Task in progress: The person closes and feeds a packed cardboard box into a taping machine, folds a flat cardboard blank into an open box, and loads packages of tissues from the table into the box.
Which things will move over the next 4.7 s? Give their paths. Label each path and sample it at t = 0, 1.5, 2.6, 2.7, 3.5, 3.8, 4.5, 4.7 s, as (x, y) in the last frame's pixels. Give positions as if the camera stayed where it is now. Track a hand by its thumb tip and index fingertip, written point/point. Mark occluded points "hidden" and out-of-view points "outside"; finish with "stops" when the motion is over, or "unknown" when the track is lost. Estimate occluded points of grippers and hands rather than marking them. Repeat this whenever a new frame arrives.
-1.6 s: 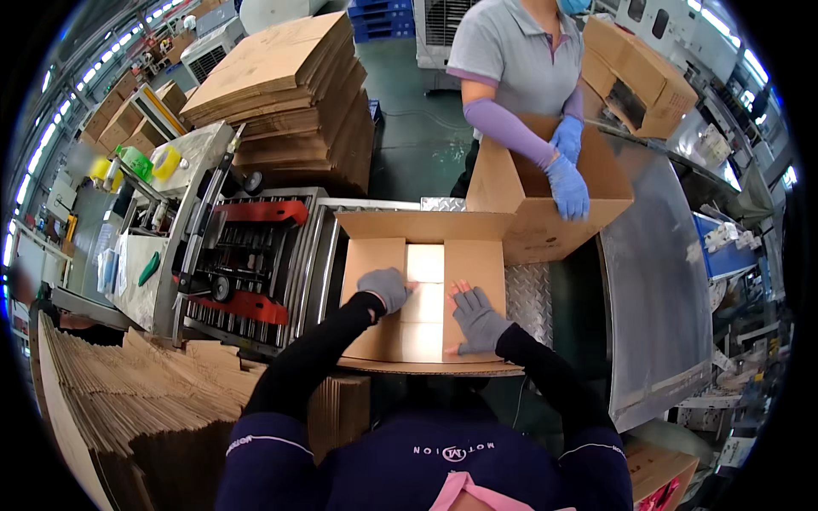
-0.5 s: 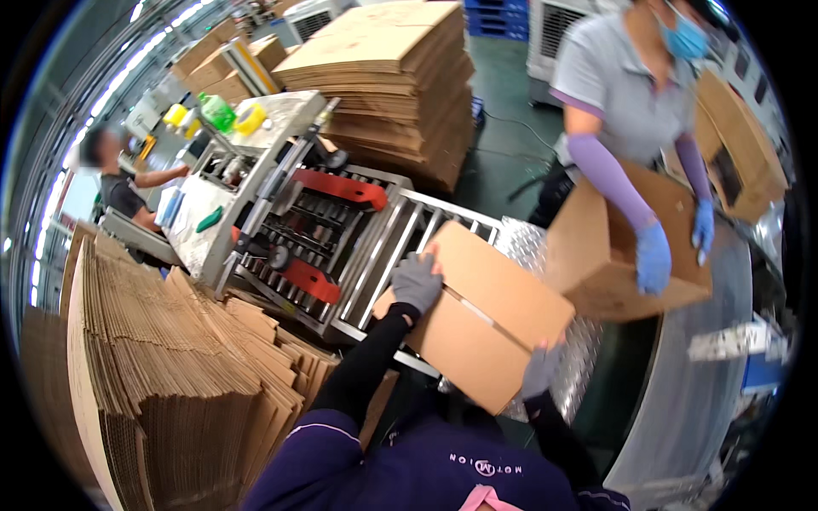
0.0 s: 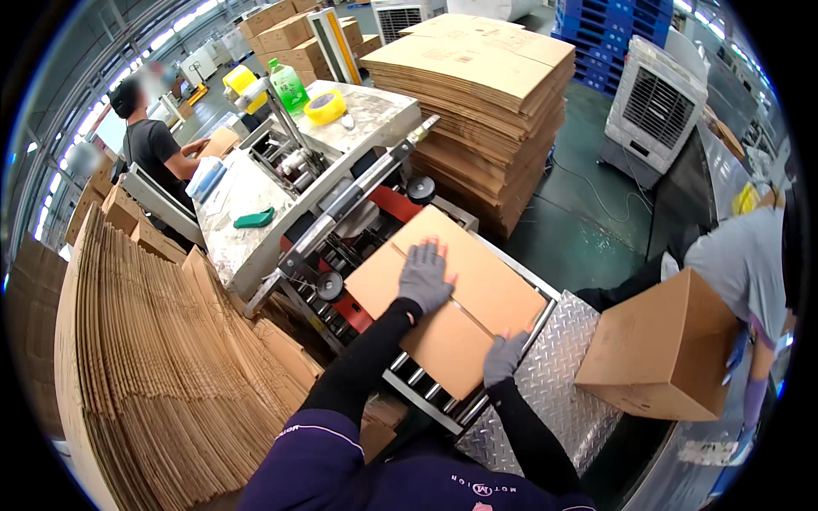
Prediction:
packed cardboard box: (445, 299) (377, 494) hidden hidden hidden hidden hidden hidden
folding cardboard box: hidden hidden hidden hidden outside outside outside (582, 493)
left hand: (453, 274)/(441, 242) (142, 471)/(117, 443) unknown
right hand: (504, 331)/(532, 325) (515, 496)/(520, 485) unknown

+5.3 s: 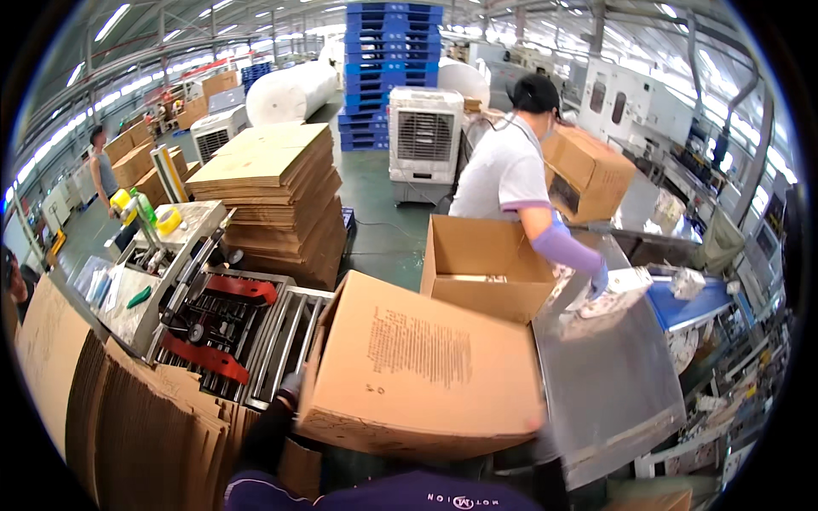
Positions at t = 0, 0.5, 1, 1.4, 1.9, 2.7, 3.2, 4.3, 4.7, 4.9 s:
folding cardboard box: (422, 368) (491, 377) (476, 384) (454, 379) (488, 375) (501, 375) (604, 337) (478, 378) stops
left hand: (319, 357)/(329, 367) (405, 373)/(408, 359) (389, 374)/(376, 339) (377, 378)/(369, 359) (418, 371)/(411, 352) (446, 355)/(414, 319) outside (419, 354)/(411, 338) (405, 351)/(396, 335) (408, 353)/(401, 334)
right hand: (527, 423)/(529, 404) (413, 441)/(425, 415) (545, 402)/(577, 366) (513, 404)/(519, 381) (595, 443)/(612, 431) (588, 463)/(602, 456) (617, 457)/(613, 468) stops

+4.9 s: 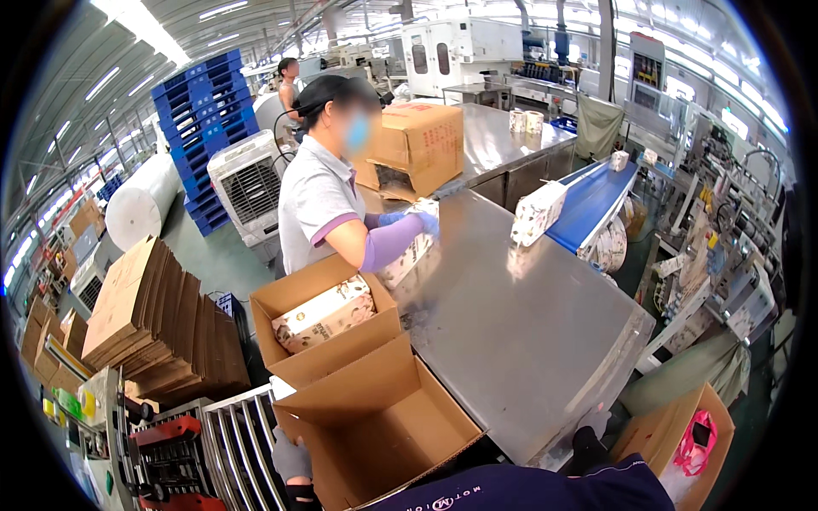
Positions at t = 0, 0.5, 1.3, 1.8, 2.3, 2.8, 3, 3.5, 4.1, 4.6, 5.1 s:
folding cardboard box: (377, 428) (370, 431) (368, 430) (370, 430) (368, 425) (366, 433) (357, 439) (357, 446) (362, 435) (373, 423) (373, 423)
floral tissue pack: (619, 160) (619, 160) (619, 160) (619, 160) (619, 160) (619, 160) (619, 160) (539, 173) (548, 222) (512, 276) (510, 302)
left hand: (298, 440)/(281, 428) (295, 442)/(274, 428) (294, 444)/(277, 431) (294, 445)/(273, 432) (294, 446)/(269, 428) (291, 449)/(263, 434) (278, 455)/(260, 448) (276, 462)/(262, 458) (288, 444)/(267, 438) (450, 379)/(446, 328) (502, 371)/(501, 326)
right hand: (600, 403)/(601, 415) (600, 405)/(600, 418) (605, 396)/(606, 409) (606, 393)/(620, 399) (599, 384)/(615, 377) (595, 374)/(608, 362) (573, 361)/(582, 346) (528, 222)/(521, 206) (495, 287)/(508, 254) (528, 349)/(521, 317) (542, 314)/(547, 294)

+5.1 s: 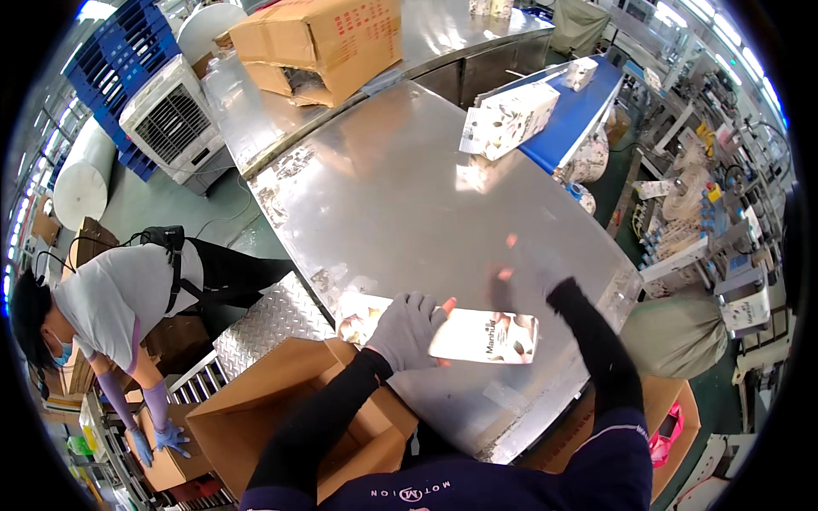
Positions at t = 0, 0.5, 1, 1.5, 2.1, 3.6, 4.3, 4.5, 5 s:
floral tissue pack: (437, 332) (428, 327) (374, 450) (302, 483) (325, 460) (371, 441) stops
floral tissue pack: (514, 119) (459, 157) (479, 270) (193, 447) (316, 431) (353, 427) stops
floral tissue pack: (579, 73) (579, 73) (579, 73) (579, 73) (579, 73) (487, 379) (494, 399) (502, 392) (454, 317)
left hand: (444, 361)/(443, 298) (438, 360)/(442, 304) (434, 355)/(452, 329) (342, 465)/(329, 441) (336, 451)/(328, 451) (336, 445)/(330, 439) (407, 332)/(409, 273) (410, 334)/(414, 275) (434, 344)/(434, 284)
right hand: (505, 270)/(513, 240) (422, 180)/(427, 147) (519, 271)/(535, 231) (390, 373)/(396, 310) (375, 422)/(351, 399) (476, 335)/(477, 275) (471, 283)/(487, 273) (483, 276)/(491, 286) (479, 282)/(487, 284)

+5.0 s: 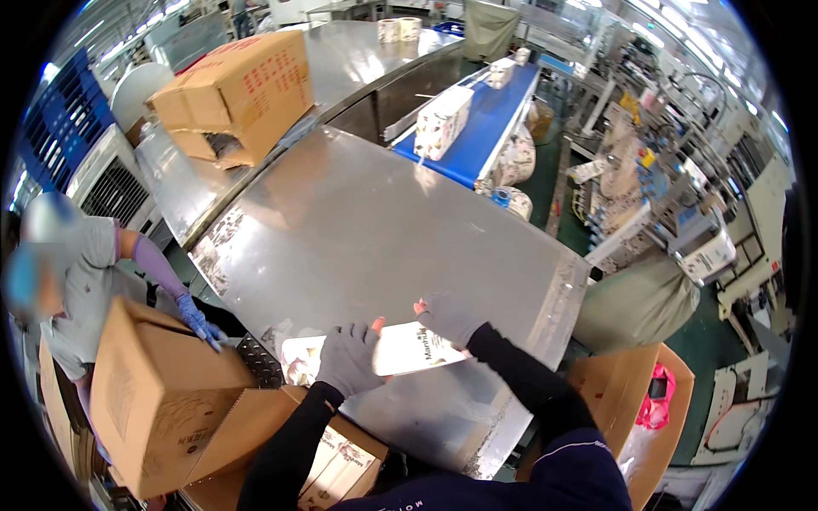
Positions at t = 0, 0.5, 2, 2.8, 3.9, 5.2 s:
folding cardboard box: (288, 454) (288, 454) (288, 454) (288, 454) (269, 452) (284, 469)
floral tissue pack: (377, 351) (381, 354) (349, 481) (334, 462) hidden (341, 464)
floral tissue pack: (442, 123) (401, 162) (278, 448) stops
left hand: (390, 374)/(376, 319) (392, 376)/(380, 326) (346, 498)/(336, 464) (323, 497)/(304, 458) (244, 487)/(243, 480) (326, 509)/(310, 503)
right hand: (421, 307)/(431, 308) (402, 162)/(387, 140) (311, 439)/(279, 425) (323, 455)/(310, 430) (614, 426)/(633, 416) (591, 424)/(592, 408)

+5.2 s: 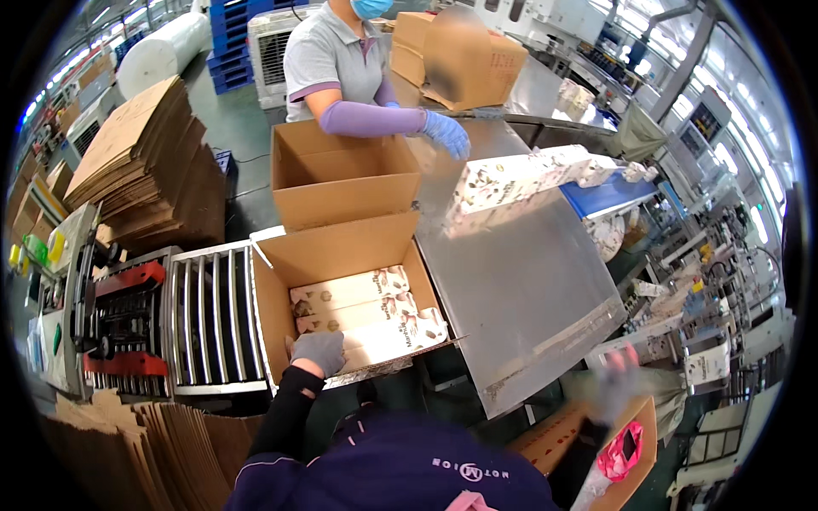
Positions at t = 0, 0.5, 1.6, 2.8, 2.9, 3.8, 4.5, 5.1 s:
folding cardboard box: (348, 300) (348, 300) (348, 300) (348, 300) (348, 300) (348, 300) (295, 304) (239, 313)
floral tissue pack: (371, 342) (381, 352) (331, 382) (347, 364) stops
floral tissue pack: (560, 164) (560, 164) (519, 156) (500, 231) (500, 235) (352, 314) (295, 308) (295, 308)
floral tissue pack: (594, 170) (594, 170) (594, 170) (489, 173) (492, 181) (336, 266) (290, 271) (290, 271)
small clear plastic packet: (611, 381) (398, 262) hidden hidden hidden hidden hidden hidden
left hand: (345, 361)/(332, 350) (346, 357)/(341, 351) (322, 379)/(311, 371) (477, 257)/(485, 228) (477, 258)/(487, 228) (327, 337)/(324, 302) (199, 300)/(197, 297) (240, 312)/(225, 332)
right hand: (606, 368)/(612, 350) (397, 249)/(390, 231) (510, 196)/(511, 170) (449, 183)/(465, 161) (459, 195)/(473, 171) (354, 288)/(337, 258) (409, 311)/(419, 303) (275, 400)/(267, 358)

